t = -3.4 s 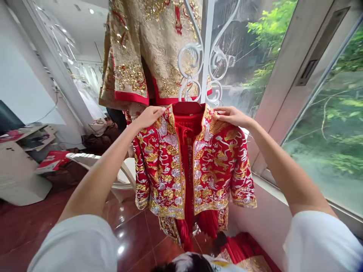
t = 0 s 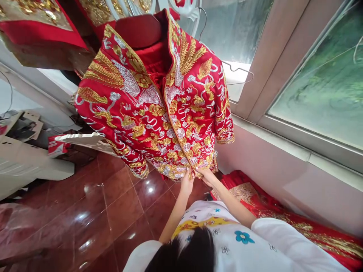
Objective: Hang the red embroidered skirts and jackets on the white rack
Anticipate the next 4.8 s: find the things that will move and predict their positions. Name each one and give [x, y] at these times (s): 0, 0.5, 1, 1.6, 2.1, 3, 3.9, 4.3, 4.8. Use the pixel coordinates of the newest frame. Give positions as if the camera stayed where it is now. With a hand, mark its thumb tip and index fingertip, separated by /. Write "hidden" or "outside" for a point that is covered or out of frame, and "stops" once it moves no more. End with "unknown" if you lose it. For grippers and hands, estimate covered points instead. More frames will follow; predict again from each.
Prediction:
red embroidered jacket outfit on hanger: [169, 113] [167, 116] [168, 113] [168, 112] [169, 110] [172, 116] [169, 121] [167, 125] [154, 118]
left hand: [189, 168]/[190, 169] [190, 170]/[190, 167] [190, 169]/[192, 166] [190, 170]/[184, 166] [190, 171]/[189, 170] [192, 172]/[190, 173] [182, 151]/[184, 153] [184, 150]/[184, 155] [144, 110]/[143, 114]
right hand: [196, 169]/[195, 165] [195, 171]/[197, 159] [194, 171]/[195, 165] [193, 170]/[195, 167] [196, 168]/[196, 171] [191, 171]/[192, 175] [181, 149]/[182, 151] [156, 80]/[152, 77] [171, 129]/[164, 135]

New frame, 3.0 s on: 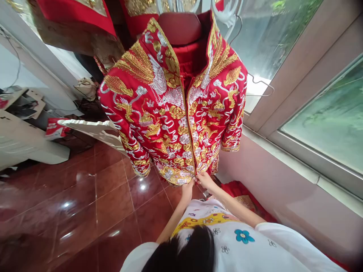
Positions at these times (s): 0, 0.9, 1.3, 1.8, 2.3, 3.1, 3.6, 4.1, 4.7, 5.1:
red embroidered jacket outfit on hanger: [184, 117] [184, 123] [186, 127] [191, 120] [180, 127] [190, 130] [197, 111] [205, 177] [198, 174] [193, 168]
left hand: [195, 177]/[193, 177] [190, 154]/[192, 157] [193, 154]/[191, 159] [168, 108]/[164, 112] [138, 55]/[132, 67] [138, 66]/[131, 60] [123, 8]/[115, 45] [182, 151]/[178, 156] [179, 152]/[176, 156] [174, 151]/[172, 155]
right hand: [196, 176]/[197, 180] [192, 152]/[193, 155] [186, 80]/[185, 76] [204, 134]/[199, 140] unknown

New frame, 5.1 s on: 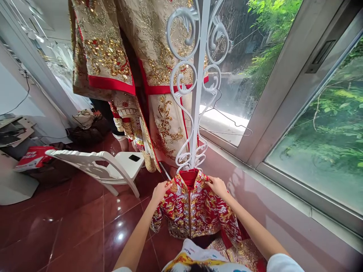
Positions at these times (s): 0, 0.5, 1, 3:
red embroidered jacket outfit on hanger: [191, 206] [189, 203] [213, 197] hidden
red pleated skirt with gold embroidery: [244, 253] [244, 253] outside [207, 207]
left hand: [171, 185]/[168, 189] [170, 192]/[160, 190] outside unknown
right hand: [207, 183]/[207, 181] [206, 200]/[209, 187] outside [272, 139]/[269, 142]

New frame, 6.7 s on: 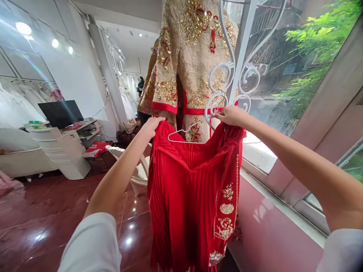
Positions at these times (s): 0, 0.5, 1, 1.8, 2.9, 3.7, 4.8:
red pleated skirt with gold embroidery: [193, 196] [202, 194] [204, 202] [202, 197] [210, 206] [224, 193] [218, 193]
white wire hanger: [203, 128] [209, 126] [216, 125] [225, 125] [232, 129] [235, 128] [224, 134]
left hand: [163, 121]/[164, 123] [191, 135]/[191, 135] [200, 150]/[192, 137] [196, 134]/[190, 141] [196, 140]/[192, 146] [196, 140]/[193, 144] [249, 123]/[244, 125]
right hand: [212, 115]/[222, 122] [213, 116]/[221, 121] [214, 116]/[224, 120] [217, 119]/[226, 115] [259, 180]/[261, 182] [281, 99]/[283, 107] [269, 96]/[277, 103]

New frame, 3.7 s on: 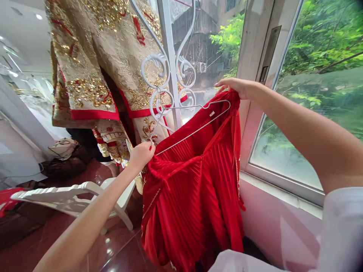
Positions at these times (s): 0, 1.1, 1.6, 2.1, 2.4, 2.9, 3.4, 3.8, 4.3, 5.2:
red pleated skirt with gold embroidery: [193, 189] [187, 191] [174, 198] [175, 200] [177, 202] [177, 200] [174, 201] [173, 202] [175, 201] [174, 196]
white wire hanger: [188, 122] [178, 130] [167, 132] [165, 133] [161, 134] [162, 134] [167, 134] [165, 134] [164, 129] [164, 129]
left hand: [152, 145]/[151, 150] [196, 116]/[193, 118] [190, 121]/[194, 122] [134, 140]/[124, 140] [127, 150]/[121, 153] [106, 132]/[113, 139] unknown
right hand: [214, 90]/[218, 97] [205, 88]/[213, 94] [197, 138]/[197, 132] [169, 120]/[169, 118] [152, 115]/[162, 117] [153, 115]/[159, 111] [152, 116]/[159, 113] [153, 116]/[160, 115] [194, 125]/[190, 126] [222, 156]/[221, 153]

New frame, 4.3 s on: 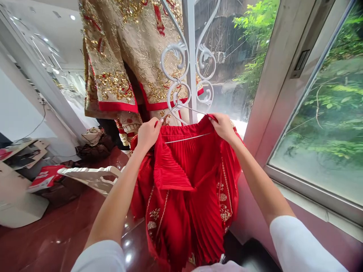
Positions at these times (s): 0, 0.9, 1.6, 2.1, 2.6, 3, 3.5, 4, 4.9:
red pleated skirt with gold embroidery: [187, 193] [186, 188] [196, 182] [195, 179] [191, 177] [194, 179] [190, 177] [190, 173] [193, 173]
left hand: [161, 120]/[160, 125] [166, 177]/[163, 170] [176, 185]/[176, 181] [137, 171]/[138, 161] [130, 204]/[132, 207] [174, 192]/[173, 191] [183, 191]/[185, 200] [205, 202]/[208, 210] [189, 189]/[184, 191]
right hand: [210, 119]/[206, 120] [238, 154]/[238, 150] [212, 171]/[215, 174] [212, 171]/[215, 175] [216, 174]/[220, 180] [217, 182]/[224, 192] [215, 187]/[219, 198] [198, 197]/[198, 196] [192, 198]/[191, 199]

